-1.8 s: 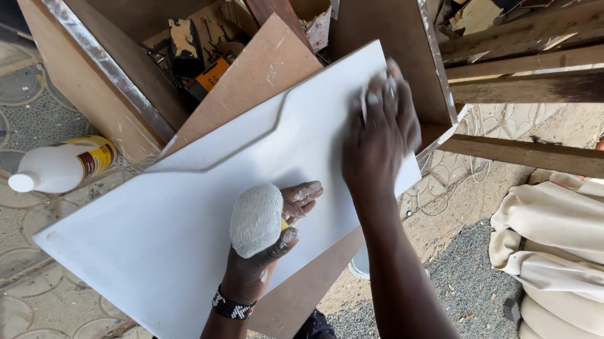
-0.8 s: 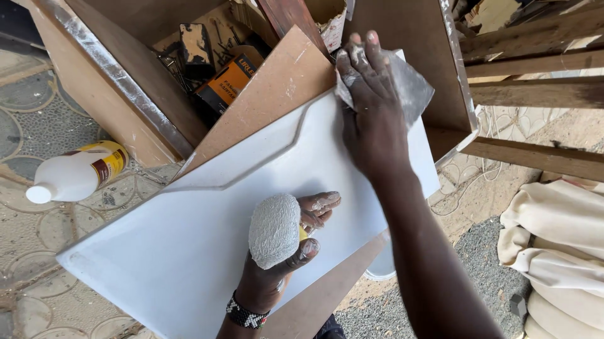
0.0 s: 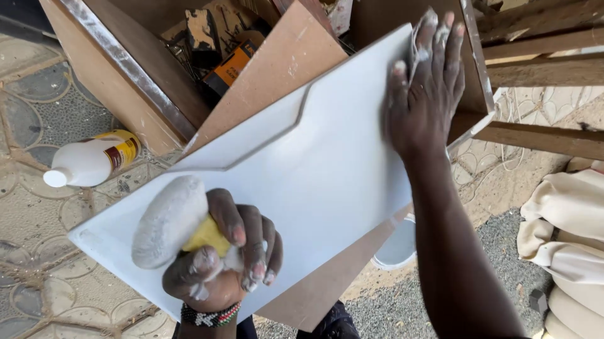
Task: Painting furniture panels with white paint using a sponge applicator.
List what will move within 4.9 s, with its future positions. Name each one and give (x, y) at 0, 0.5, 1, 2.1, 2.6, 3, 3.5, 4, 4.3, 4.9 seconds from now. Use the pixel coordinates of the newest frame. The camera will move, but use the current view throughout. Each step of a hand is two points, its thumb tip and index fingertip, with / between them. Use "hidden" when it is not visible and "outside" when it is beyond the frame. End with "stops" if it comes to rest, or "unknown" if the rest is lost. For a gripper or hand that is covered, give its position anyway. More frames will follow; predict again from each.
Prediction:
white and yellow sponge applicator: (176, 223) (74, 274) (18, 322) (115, 288) (123, 284) (126, 279) (131, 274) (141, 275) (147, 266) (136, 272)
grey sandpaper sheet: (420, 52) (414, 162) (258, 298) (251, 338) (207, 330) (213, 315) outside (135, 244) (87, 248) (74, 248)
left hand: (212, 256)/(233, 239) (123, 283)/(156, 263) (49, 303)/(68, 288) (133, 291)/(145, 273) (142, 294)/(152, 269) (146, 291)/(159, 269) (149, 285)/(157, 263) (155, 288)/(173, 260) (160, 281)/(180, 257) (147, 288)/(170, 257)
right hand: (389, 79)/(406, 43) (375, 168)/(405, 136) (252, 314)/(236, 279) outside/(232, 322) (218, 303)/(231, 281) (222, 297)/(242, 282) (190, 324)/(204, 313) (163, 204)/(188, 209) (119, 212)/(145, 205) (107, 212)/(134, 206)

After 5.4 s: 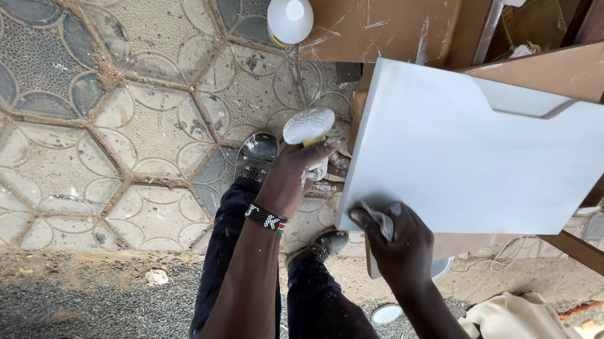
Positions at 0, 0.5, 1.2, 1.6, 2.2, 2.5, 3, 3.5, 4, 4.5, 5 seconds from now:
white and yellow sponge applicator: (309, 127) (306, 127) (304, 129) (305, 129) (259, 109) (199, 114) (192, 132) (156, 93) (357, 237) (487, 293) outside
grey sandpaper sheet: (379, 218) (354, 234) (376, 219) (401, 141) (531, 133) (312, 169) (250, 80) (250, 80) (250, 80) hidden hidden
plastic bottle with yellow and maroon label: (290, 21) (290, 21) (290, 21) (290, 21) (290, 21) (290, 21) (290, 21) (245, 47) (478, 261) outside (423, 338)
white bottle cap: (294, 10) (294, 10) (294, 10) (294, 10) (294, 10) (294, 10) (294, 10) (392, 73) outside hidden hidden
left hand: (326, 146)/(330, 137) (327, 146)/(329, 137) (324, 148)/(328, 142) (324, 146)/(328, 135) (289, 115)/(298, 109) (231, 102)/(243, 103) (226, 116)/(223, 122) (186, 84)/(180, 67) (420, 247)/(417, 206) (508, 322)/(496, 315) outside
right hand: (351, 202)/(368, 194) (350, 236)/(362, 227) (354, 202)/(367, 194) (378, 123)/(411, 124) (497, 128)/(508, 107) (300, 186)/(290, 150) (274, 55)/(322, 15) (248, 73)/(272, 32) outside/(458, 231) outside/(451, 329) outside/(442, 324)

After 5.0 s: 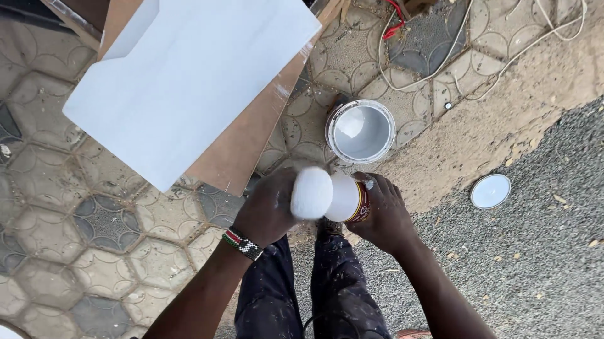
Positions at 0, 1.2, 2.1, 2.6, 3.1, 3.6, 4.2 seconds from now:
white and yellow sponge applicator: (311, 193) (352, 198) (352, 195) (349, 199) (334, 180) (302, 157) (307, 149)
plastic bottle with yellow and maroon label: (347, 199) (378, 205) (371, 217) (365, 218) (356, 211) (367, 193) (368, 193)
left hand: (317, 209)/(313, 176) (349, 210)/(347, 177) (351, 219)/(356, 186) (347, 219)/(350, 193) (340, 206)/(341, 181) (326, 165)/(327, 160) (329, 156)/(327, 161)
right hand: (349, 227)/(356, 173) (369, 232)/(383, 183) (371, 241)/(383, 195) (363, 243)/(374, 195) (350, 234)/(365, 194) (350, 207)/(382, 191) (351, 208)/(384, 198)

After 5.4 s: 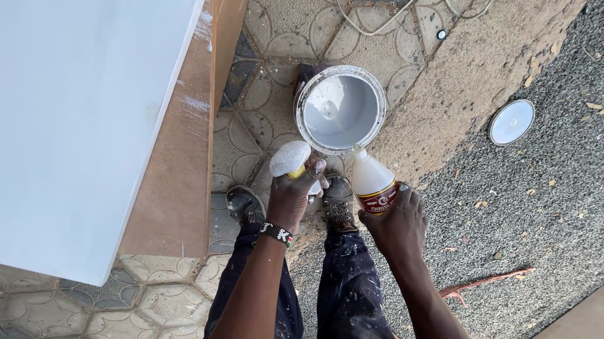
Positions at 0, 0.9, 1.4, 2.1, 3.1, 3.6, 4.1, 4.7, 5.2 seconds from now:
white and yellow sponge applicator: (291, 160) (284, 166) (292, 179) (258, 162) (281, 172) (275, 169) (283, 173) (272, 170) (276, 171)
plastic bottle with yellow and maroon label: (375, 186) (350, 182) (351, 187) (336, 193) (340, 199) (339, 200) (343, 199) (341, 198) (336, 198)
white bottle cap: hidden (311, 164) (309, 182) (294, 184) (295, 191) (291, 191) (295, 188) (290, 187) (290, 187)
left hand: (321, 164)/(318, 165) (318, 175)/(312, 161) (302, 183)/(298, 166) (284, 162)/(285, 169) (296, 202)/(295, 189) (296, 180)/(290, 183) (299, 199)/(296, 186) (294, 190)/(293, 176) (295, 185)/(290, 179)
right hand: (361, 217)/(400, 189) (344, 204)/(370, 162) (347, 207)/(366, 164) (339, 218)/(353, 168) (344, 225)/(349, 176) (342, 224)/(348, 179) (345, 221)/(351, 178) (347, 223)/(348, 178) (340, 225)/(342, 178)

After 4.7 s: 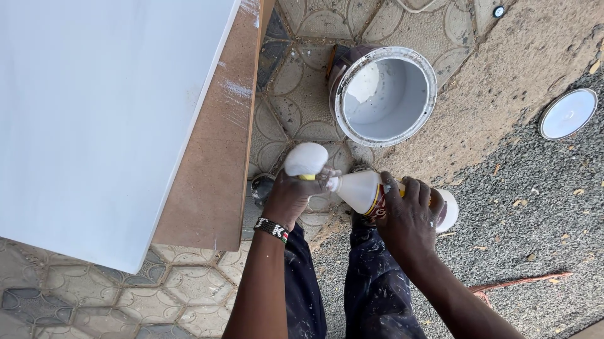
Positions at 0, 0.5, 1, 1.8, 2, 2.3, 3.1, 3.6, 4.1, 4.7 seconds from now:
white and yellow sponge applicator: (306, 161) (308, 162) (312, 166) (314, 159) (295, 158) (292, 167) (295, 158) (288, 153) (305, 144) (310, 151)
plastic bottle with yellow and maroon label: (381, 195) (374, 194) (350, 190) (336, 178) (307, 133) (286, 101) (289, 106) stops
white bottle cap: (332, 184) (329, 183) (321, 166) (310, 141) (307, 135) (283, 108) (286, 122) stops
open can of white paint: (384, 96) (384, 96) (384, 96) (384, 96) (384, 96) (384, 96) (389, 97) (403, 129) (412, 160) (403, 166)
left hand: (329, 183)/(327, 168) (328, 178)/(323, 171) (316, 183)/(310, 177) (323, 171)/(317, 159) (304, 165)/(290, 152) (306, 174)/(294, 162) (318, 161)/(311, 162) (317, 148)/(310, 136) (334, 154)/(337, 140) (337, 168)/(338, 156)
right hand: (381, 221)/(386, 173) (373, 221)/(379, 171) (349, 216)/(364, 168) (323, 201)/(345, 162) (295, 152)/(319, 120) (277, 124)/(298, 92) (365, 147)/(370, 133) (409, 171)/(408, 153) (432, 186)/(413, 174) (428, 195)/(419, 175)

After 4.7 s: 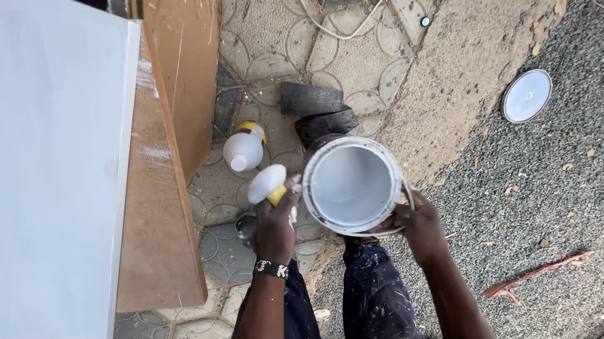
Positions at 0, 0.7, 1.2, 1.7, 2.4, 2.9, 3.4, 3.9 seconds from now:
white and yellow sponge applicator: (269, 186) (262, 189) (265, 190) (266, 187) (276, 190) (272, 189) (263, 189) (287, 181)
open can of white paint: (351, 185) (347, 173) (334, 180) (339, 180) (344, 189) (341, 173) (331, 142) (332, 125)
left hand: (297, 196)/(298, 184) (288, 193)/(284, 182) (293, 199)/(283, 190) (295, 197)/(285, 186) (304, 204)/(296, 194) (296, 200)/(294, 195) (295, 194)/(291, 179) (311, 199)/(305, 185)
right hand: (392, 205)/(381, 187) (394, 197)/(384, 185) (382, 204)/(381, 188) (383, 207)/(378, 190) (387, 221)/(385, 199) (393, 204)/(395, 186) (381, 169)/(378, 145) (385, 155)/(411, 130)

